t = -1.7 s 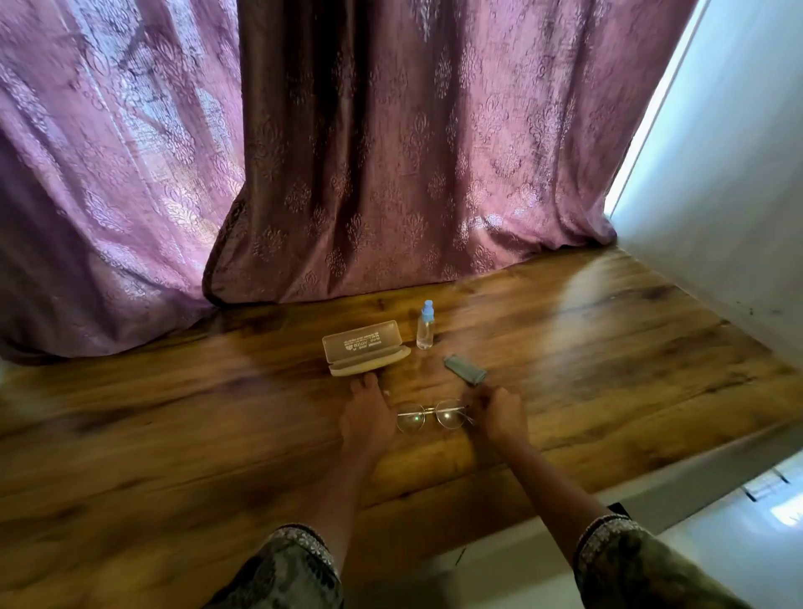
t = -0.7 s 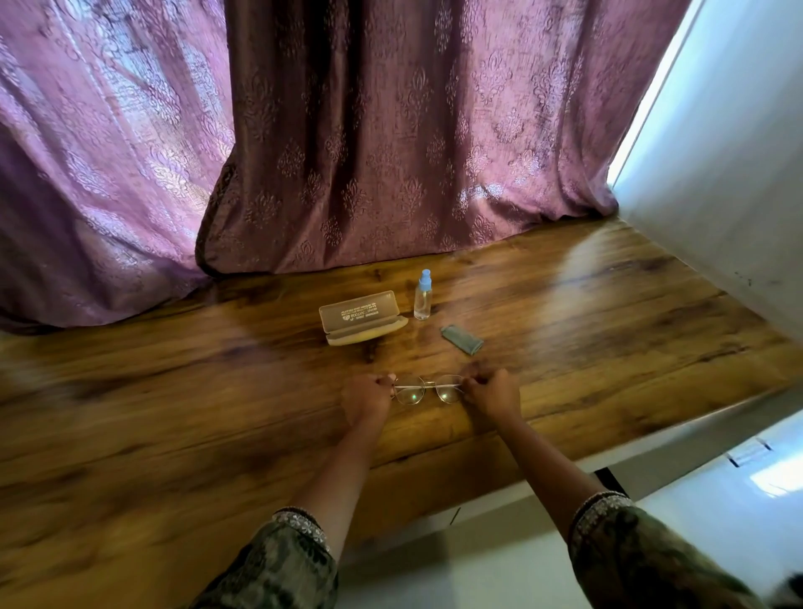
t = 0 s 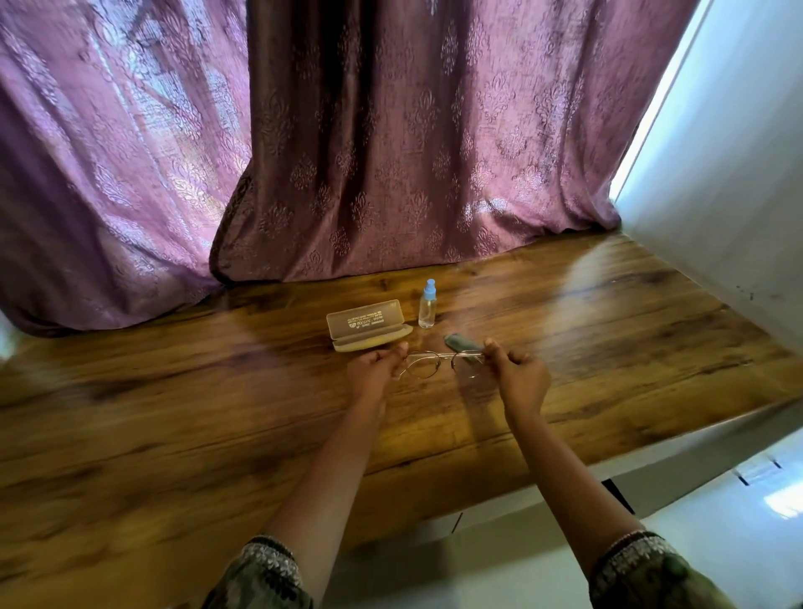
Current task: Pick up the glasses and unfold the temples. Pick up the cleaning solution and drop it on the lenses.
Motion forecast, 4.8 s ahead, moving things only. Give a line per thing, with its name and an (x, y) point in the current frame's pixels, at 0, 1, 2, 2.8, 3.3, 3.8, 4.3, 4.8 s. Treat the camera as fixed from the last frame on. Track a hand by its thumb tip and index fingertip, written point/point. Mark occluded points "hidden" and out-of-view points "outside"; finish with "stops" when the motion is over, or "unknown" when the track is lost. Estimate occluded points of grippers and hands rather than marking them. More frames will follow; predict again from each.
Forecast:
wire-rimmed glasses: (445, 362) (448, 347) (441, 348) (441, 346) (432, 334) (381, 278) (367, 252) (369, 255)
left hand: (406, 349)/(402, 353) (407, 330)/(400, 335) (391, 327)/(390, 334) (400, 335)/(399, 350) (393, 326)/(394, 347) (335, 282)/(346, 305) (328, 262)/(338, 281) (331, 265)/(339, 281)
right hand: (488, 341)/(487, 359) (486, 344)/(487, 336) (483, 329)/(479, 341) (482, 322)/(480, 331) (472, 317)/(471, 322) (455, 304)/(451, 308) (430, 303)/(439, 294) (422, 306)/(428, 303)

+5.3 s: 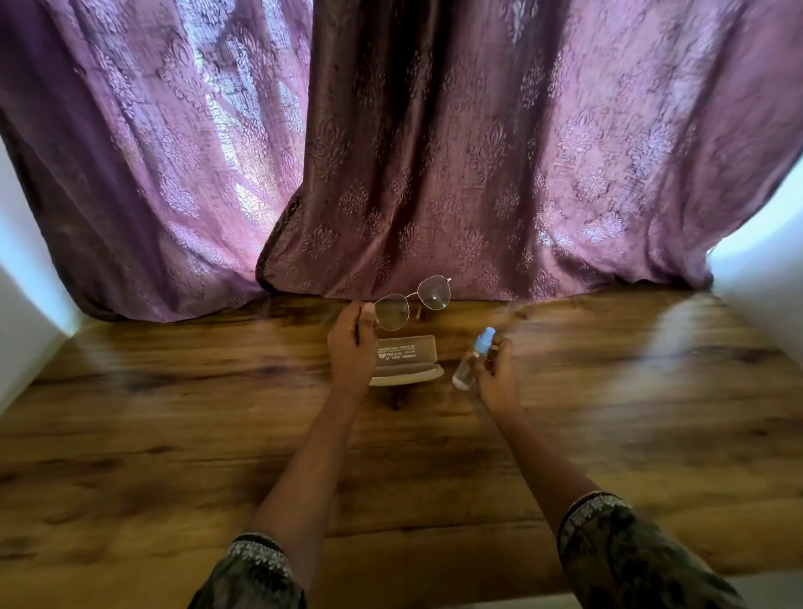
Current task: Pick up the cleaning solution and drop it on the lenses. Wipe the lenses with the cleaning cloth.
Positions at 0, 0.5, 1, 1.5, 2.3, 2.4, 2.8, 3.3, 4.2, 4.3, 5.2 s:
wire-rimmed glasses: (413, 300) (419, 322) (431, 348) (435, 360) (439, 363) (439, 363) (441, 361) (444, 363) (440, 354) (438, 350) (408, 315)
small clear spray bottle with blue top: (474, 358) (472, 388) (436, 400) (435, 407) (442, 420) (467, 410) (489, 411) (484, 417) (509, 418) (513, 414) (458, 376)
left hand: (368, 303)/(375, 323) (372, 324)/(378, 349) (381, 347)/(391, 370) (395, 353)/(405, 378) (388, 353)/(398, 378) (385, 351)/(396, 377) (387, 351)/(397, 376) (388, 351)/(399, 378) (387, 344)/(397, 370) (384, 341)/(395, 365) (357, 314)/(366, 336)
right hand: (471, 356)/(483, 345) (477, 393)/(473, 371) (425, 377)/(432, 337) (431, 398)/(440, 341) (442, 398)/(461, 340) (459, 387)/(498, 331) (481, 377)/(502, 340) (476, 384)/(492, 342) (510, 383)/(524, 336) (516, 390)/(535, 341) (464, 376)/(470, 357)

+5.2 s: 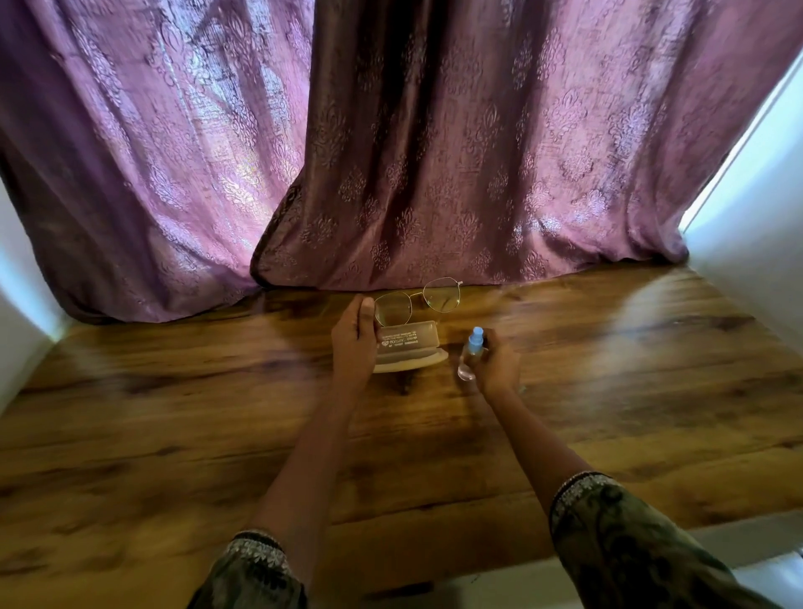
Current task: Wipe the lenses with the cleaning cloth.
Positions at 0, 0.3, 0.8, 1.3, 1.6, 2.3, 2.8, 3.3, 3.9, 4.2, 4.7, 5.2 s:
wire-rimmed glasses: (418, 299) (421, 296) (428, 297) (430, 294) (433, 295) (447, 318) (444, 352) (463, 348) (466, 352) (465, 353) (460, 354) (466, 358)
grey-green cleaning cloth: (502, 384) (502, 384) (502, 384) (502, 384) (497, 379) (527, 354) (478, 385) (454, 426) (457, 429) (460, 402) (467, 401) (466, 429)
left hand: (366, 301)/(378, 321) (371, 298)/(383, 318) (379, 297)/(391, 319) (381, 295)/(393, 316) (384, 296)/(396, 317) (392, 319)/(406, 342) (404, 340)/(419, 367) (403, 343)/(418, 372) (406, 347)/(421, 374) (408, 347)/(425, 372) (407, 349)/(422, 377) (406, 351)/(421, 378)
right hand: (469, 357)/(474, 338) (468, 364)/(472, 346) (486, 381)/(501, 349) (493, 385)/(495, 364) (501, 384)/(502, 375) (516, 344)/(519, 334) (460, 349)/(468, 340) (440, 382)/(441, 357) (442, 385)/(441, 364) (441, 358)/(443, 346) (445, 360)/(452, 354) (450, 383)/(454, 377)

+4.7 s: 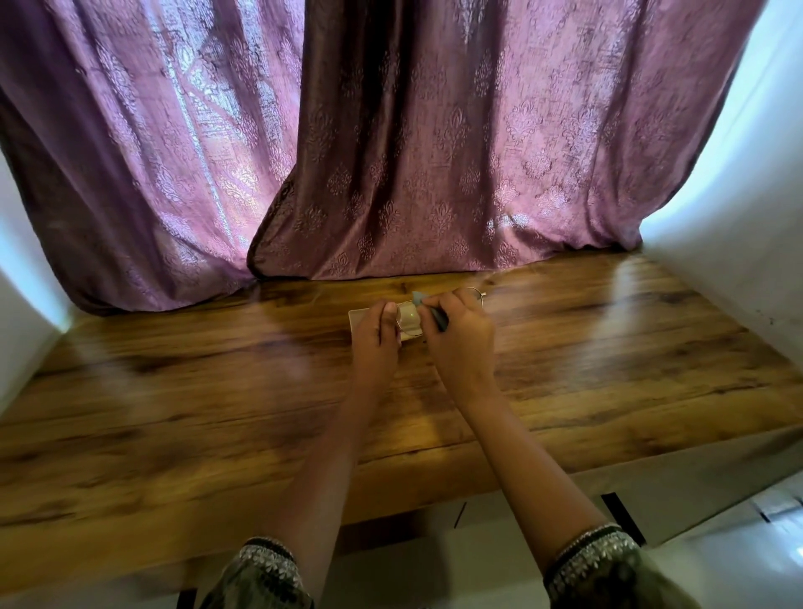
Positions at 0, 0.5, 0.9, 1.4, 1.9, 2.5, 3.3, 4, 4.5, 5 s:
wire-rimmed glasses: (433, 305) (437, 308) (437, 307) (432, 303) (431, 304) (434, 304) (430, 306) (417, 307) stops
grey-green cleaning cloth: (430, 311) (430, 332) (417, 340) (404, 324) (405, 320) (406, 326) (417, 330) (414, 315) (407, 312) (445, 301)
left hand: (389, 304)/(402, 325) (389, 307)/(401, 326) (386, 305)/(399, 324) (381, 302)/(395, 319) (381, 302)/(395, 319) (384, 301)/(397, 317) (382, 304)/(394, 321) (375, 305)/(387, 323) (368, 299)/(380, 318) (367, 301)/(381, 315)
right hand: (420, 309)/(426, 305) (425, 329)/(428, 324) (407, 337)/(407, 329) (401, 330)/(400, 314) (403, 323)/(402, 305) (405, 333)/(404, 318) (419, 331)/(418, 319) (411, 316)/(412, 304) (409, 313)/(410, 304) (450, 302)/(451, 293)

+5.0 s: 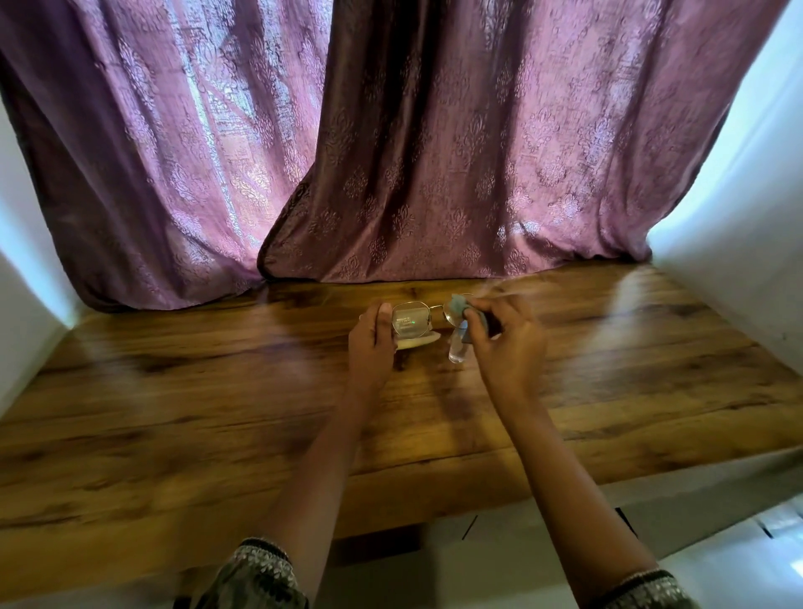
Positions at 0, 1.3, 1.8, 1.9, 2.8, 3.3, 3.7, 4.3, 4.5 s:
grey-green cleaning cloth: (467, 310) (485, 306) (485, 318) (486, 302) (459, 322) (446, 324) (448, 306) (445, 310) (456, 322)
right hand: (471, 311)/(473, 303) (480, 305)/(479, 297) (480, 315)/(479, 305) (479, 302)/(477, 295) (459, 323)/(458, 313) (445, 328)/(445, 319) (445, 308)/(444, 299) (444, 311)/(443, 303) (456, 323)/(457, 316)

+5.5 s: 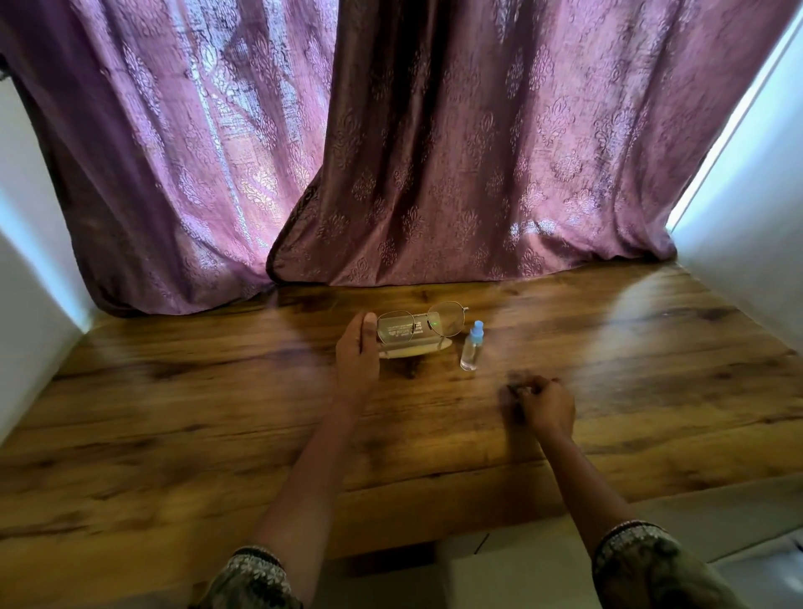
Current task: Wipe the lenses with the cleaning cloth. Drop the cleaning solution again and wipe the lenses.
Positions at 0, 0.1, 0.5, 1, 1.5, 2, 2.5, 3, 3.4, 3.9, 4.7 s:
wire-rimmed glasses: (423, 324) (423, 322) (421, 311) (409, 315) (400, 329) (415, 323) (418, 335) (420, 323) (418, 305) (422, 302) (446, 307)
small clear spray bottle with blue top: (472, 347) (472, 347) (472, 347) (472, 347) (472, 347) (472, 347) (472, 347) (472, 347) (472, 347) (476, 342) (471, 320)
left hand: (370, 316)/(384, 330) (371, 315)/(383, 333) (367, 308)/(383, 331) (363, 313)/(377, 337) (370, 318)/(389, 313) (425, 310)/(427, 298) (409, 322)/(416, 312) (390, 317)/(389, 313) (387, 315)/(385, 312) (390, 313)/(388, 310) (421, 311)/(421, 310)
right hand: (523, 389)/(525, 386) (519, 380)/(519, 378) (489, 327)/(473, 332) (516, 300)/(507, 322) (491, 304)/(486, 319) (488, 300)/(483, 315) (478, 311)/(481, 328) (533, 303)/(522, 313) (489, 341)/(490, 335) (470, 353)/(473, 346) (454, 325)/(450, 288)

